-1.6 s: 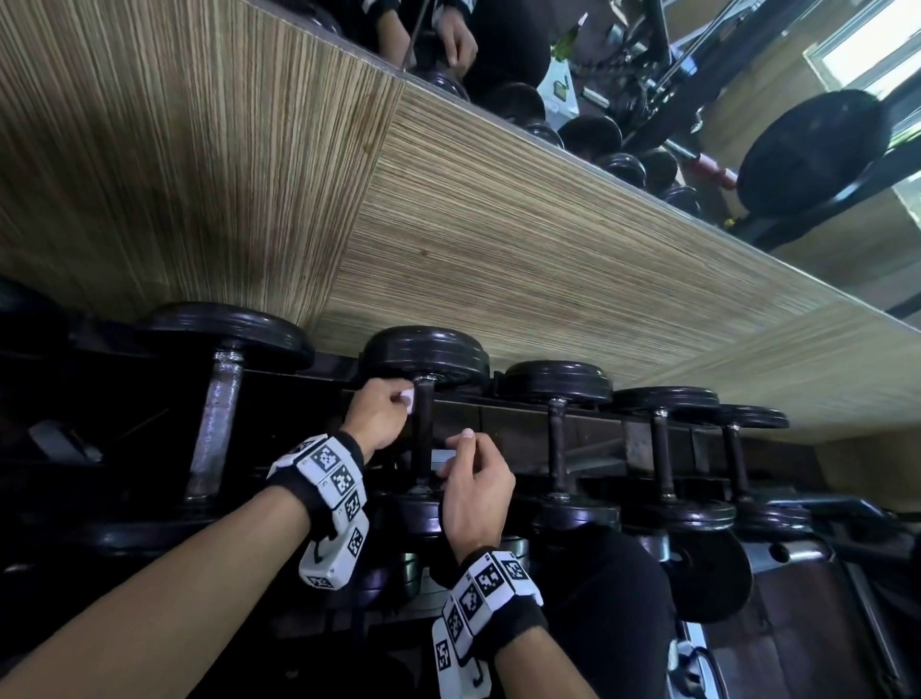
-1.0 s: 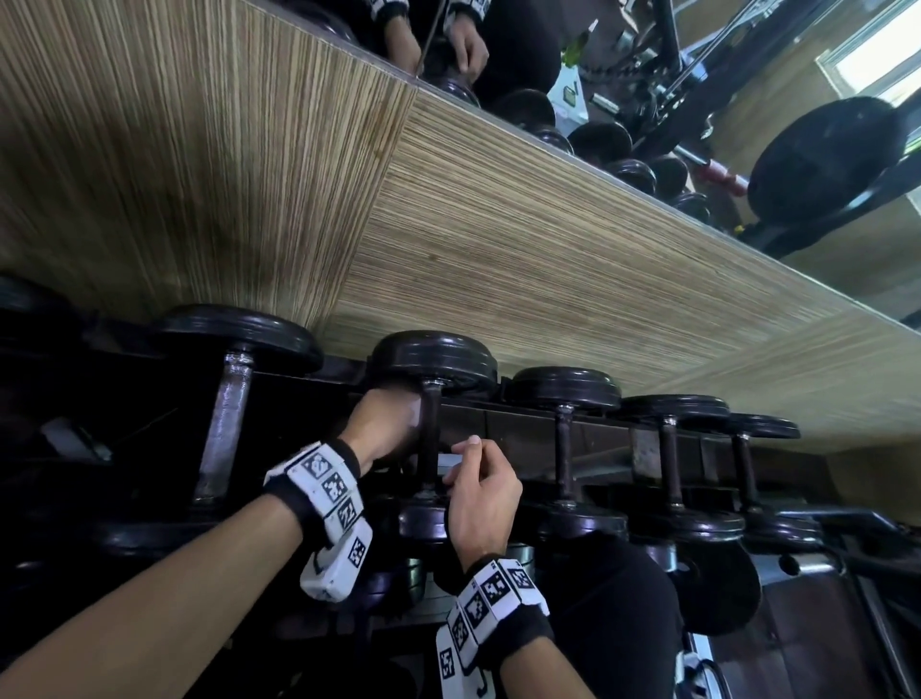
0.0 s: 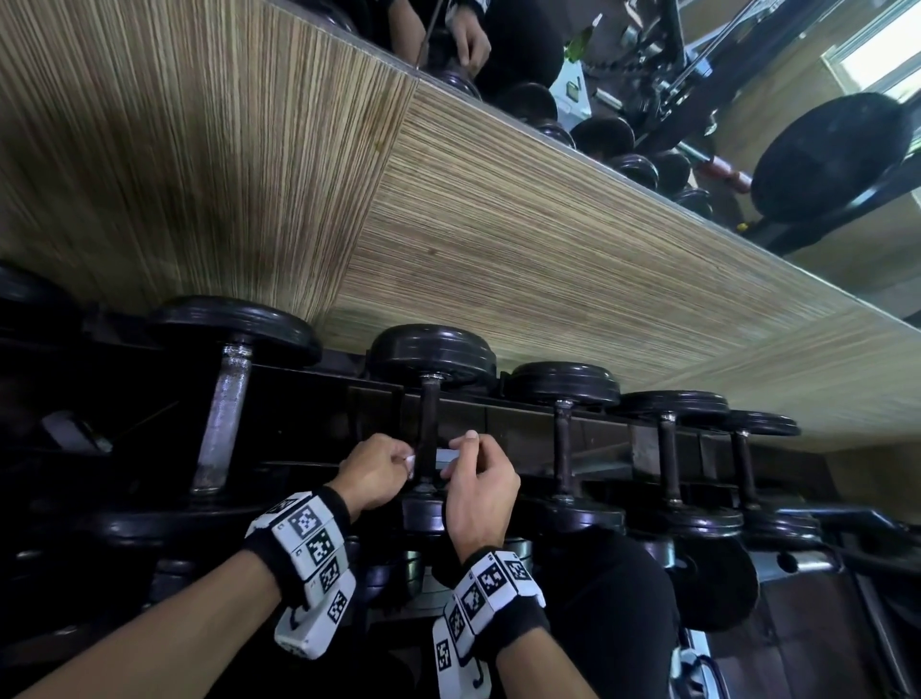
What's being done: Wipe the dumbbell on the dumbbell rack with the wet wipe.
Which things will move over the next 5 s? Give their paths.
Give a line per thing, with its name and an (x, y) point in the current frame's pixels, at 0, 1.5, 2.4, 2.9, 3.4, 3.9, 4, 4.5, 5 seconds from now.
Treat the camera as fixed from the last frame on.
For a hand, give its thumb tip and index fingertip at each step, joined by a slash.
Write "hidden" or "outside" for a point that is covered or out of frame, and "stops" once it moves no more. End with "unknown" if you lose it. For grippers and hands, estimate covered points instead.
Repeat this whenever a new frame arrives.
white wet wipe: (410, 463) (404, 465) (263, 468) (239, 471) (168, 479) (241, 482) (255, 476) (236, 484) (217, 486)
left hand: (407, 464)/(411, 484) (397, 459)/(410, 457) outside outside outside outside outside outside outside
right hand: (473, 430)/(449, 446) (429, 439)/(425, 441) (255, 473)/(262, 476) (228, 479)/(235, 482) (175, 481)/(161, 487) (241, 483)/(239, 490) (251, 474)/(259, 477) (226, 485)/(238, 499) (227, 477)/(216, 478)

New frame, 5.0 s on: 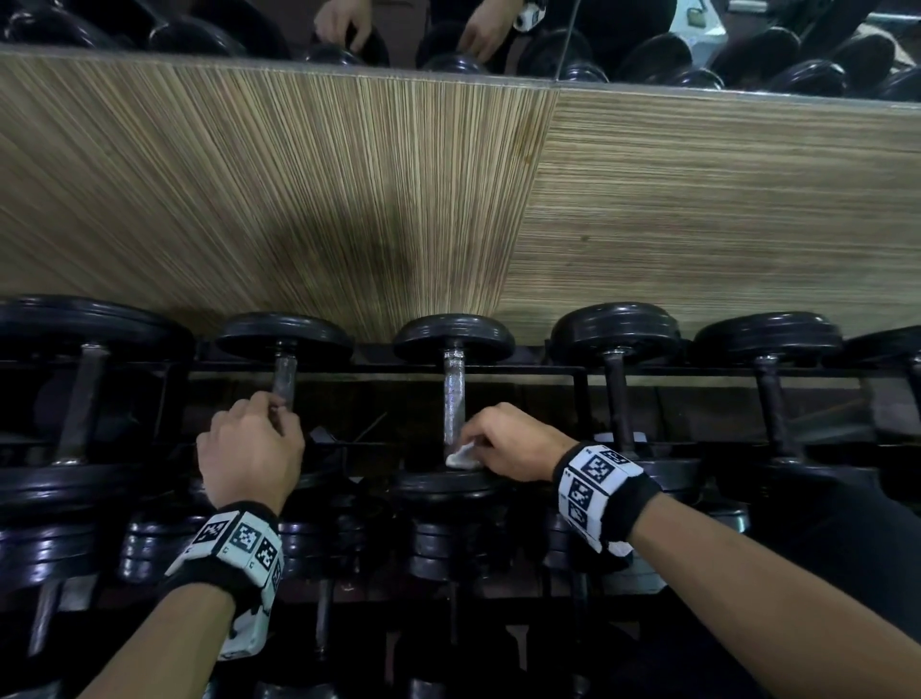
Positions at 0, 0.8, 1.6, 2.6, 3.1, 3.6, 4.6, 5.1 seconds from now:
white wet wipe: (462, 458) (468, 454) (448, 439) (431, 447) (432, 449) (470, 449) (474, 371) (459, 371)
left hand: (281, 414)/(277, 414) (281, 415)/(275, 416) (441, 438)/(446, 435) (427, 451)/(437, 454) (429, 453)/(434, 460) (471, 449)/(467, 449) (420, 423)/(436, 424) (423, 423)/(438, 430)
right hand: (469, 451)/(459, 453) (476, 448)/(481, 460) (481, 447)/(470, 437) (483, 447)/(464, 453) (486, 446)/(465, 452) (481, 448)/(465, 435) (476, 365)/(466, 378) (470, 369)/(461, 365)

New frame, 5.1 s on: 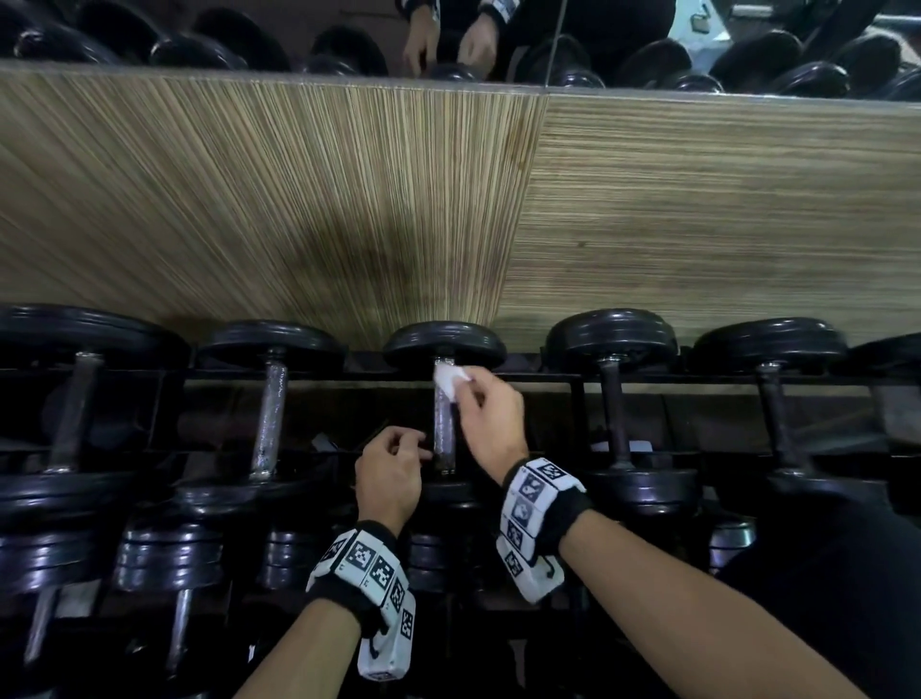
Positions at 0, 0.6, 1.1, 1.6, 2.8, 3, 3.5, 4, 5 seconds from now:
white wet wipe: (449, 379) (455, 374) (445, 369) (462, 379) (428, 384) (426, 379) (423, 373) (426, 377) (426, 380)
left hand: (411, 433)/(428, 439) (410, 433)/(430, 438) (408, 433)/(427, 439) (410, 434)/(429, 440) (433, 378)/(443, 380) (423, 370)/(433, 374) (407, 379)/(414, 372) (421, 368)/(428, 370) (421, 371)/(428, 370)
right hand: (460, 377)/(452, 373) (462, 375)/(453, 378) (449, 373)/(436, 368) (465, 383)/(455, 386) (472, 388)/(454, 392) (471, 388)/(452, 395) (473, 389)/(454, 398) (477, 400)/(459, 405) (482, 420)/(462, 431)

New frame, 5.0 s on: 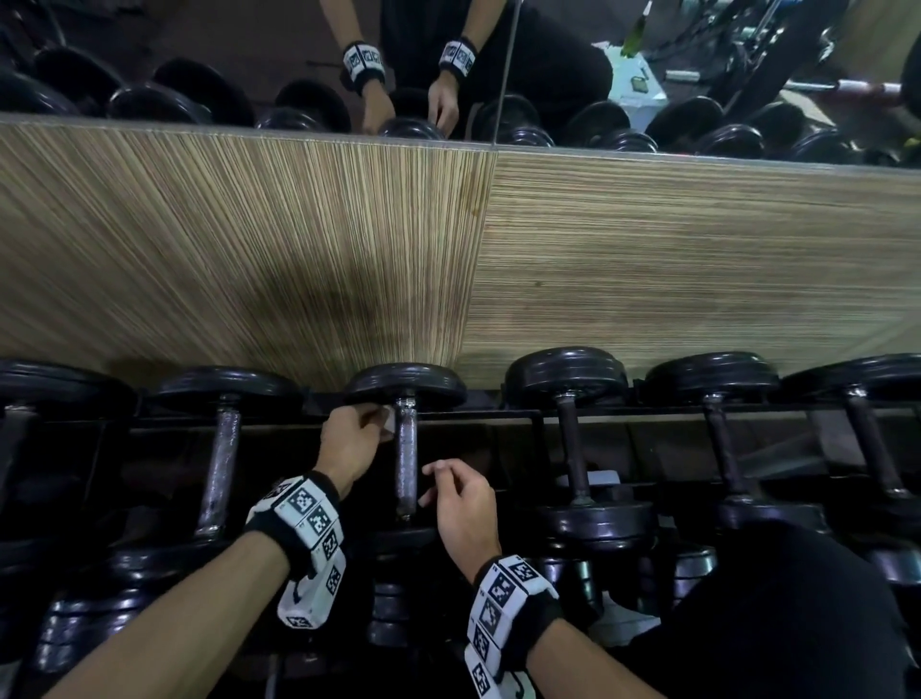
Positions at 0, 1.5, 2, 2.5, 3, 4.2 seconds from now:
white wet wipe: (387, 421) (427, 423) (430, 446) (430, 479) (409, 482) (425, 493)
left hand: (381, 412)/(389, 411) (203, 460)/(197, 453) (201, 463)/(198, 456) (202, 463)/(200, 462) stops
right hand: (443, 461)/(423, 473) (423, 429)/(408, 425) (426, 452)/(410, 455) (433, 480)/(418, 490) (420, 482)/(406, 494) (427, 492)/(422, 507)

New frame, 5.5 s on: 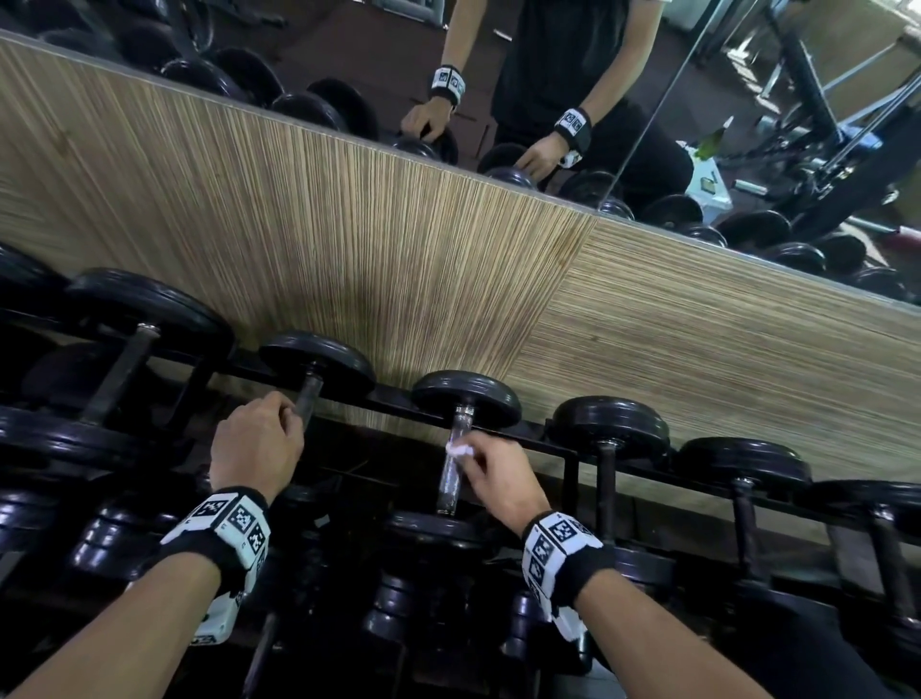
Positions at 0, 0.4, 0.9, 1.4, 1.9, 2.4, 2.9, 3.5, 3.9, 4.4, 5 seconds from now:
white wet wipe: (459, 451) (445, 499) (450, 438) (458, 490) (440, 417) (443, 477) (434, 481) (431, 490) (447, 463) (465, 431) (452, 439)
left hand: (289, 415)/(288, 421) (289, 414)/(290, 420) (287, 413)/(289, 418) (446, 496)/(460, 474) (442, 426)/(443, 415) (443, 478)/(427, 495) (437, 484)/(440, 498) (432, 491)/(433, 506) (449, 425)/(460, 424) (448, 431)/(460, 431) (447, 440)/(465, 442)
right hand: (463, 453)/(449, 447) (449, 490)/(450, 506) (461, 438)/(458, 454) (466, 493)/(459, 481) (595, 490)/(588, 488) (576, 516)/(580, 515) stops

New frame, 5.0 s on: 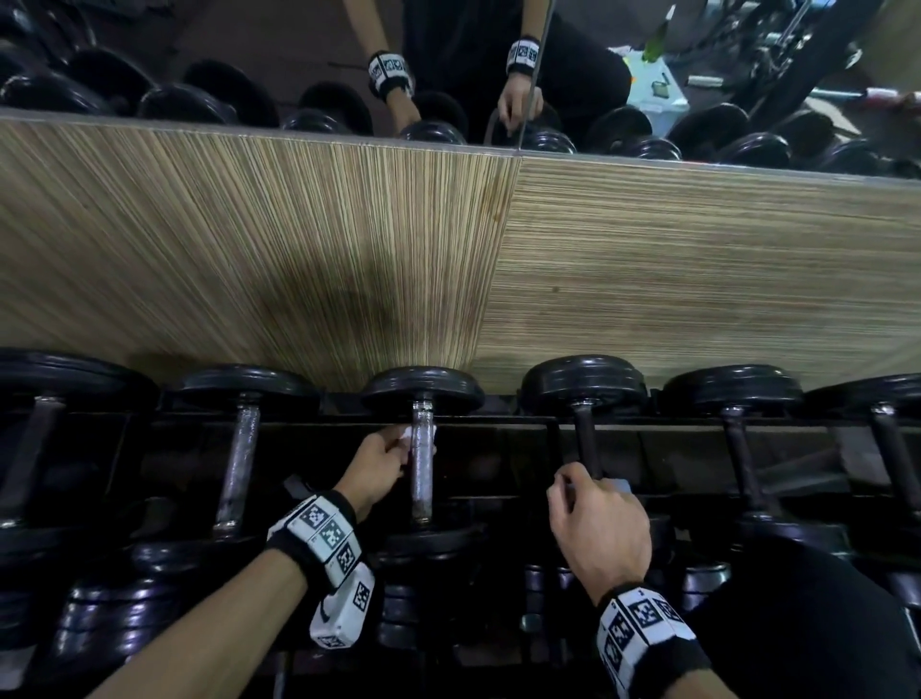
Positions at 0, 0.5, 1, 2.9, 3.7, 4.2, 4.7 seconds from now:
white wet wipe: (414, 440) (402, 479) (403, 496) (443, 527) hidden hidden hidden
left hand: (410, 441)/(429, 440) (402, 480)/(416, 483) (408, 500)/(421, 507) (433, 532)/(444, 531) unknown
right hand: (555, 498)/(563, 498) (555, 492)/(562, 498) (557, 488)/(562, 495) (496, 541)/(489, 509) unknown

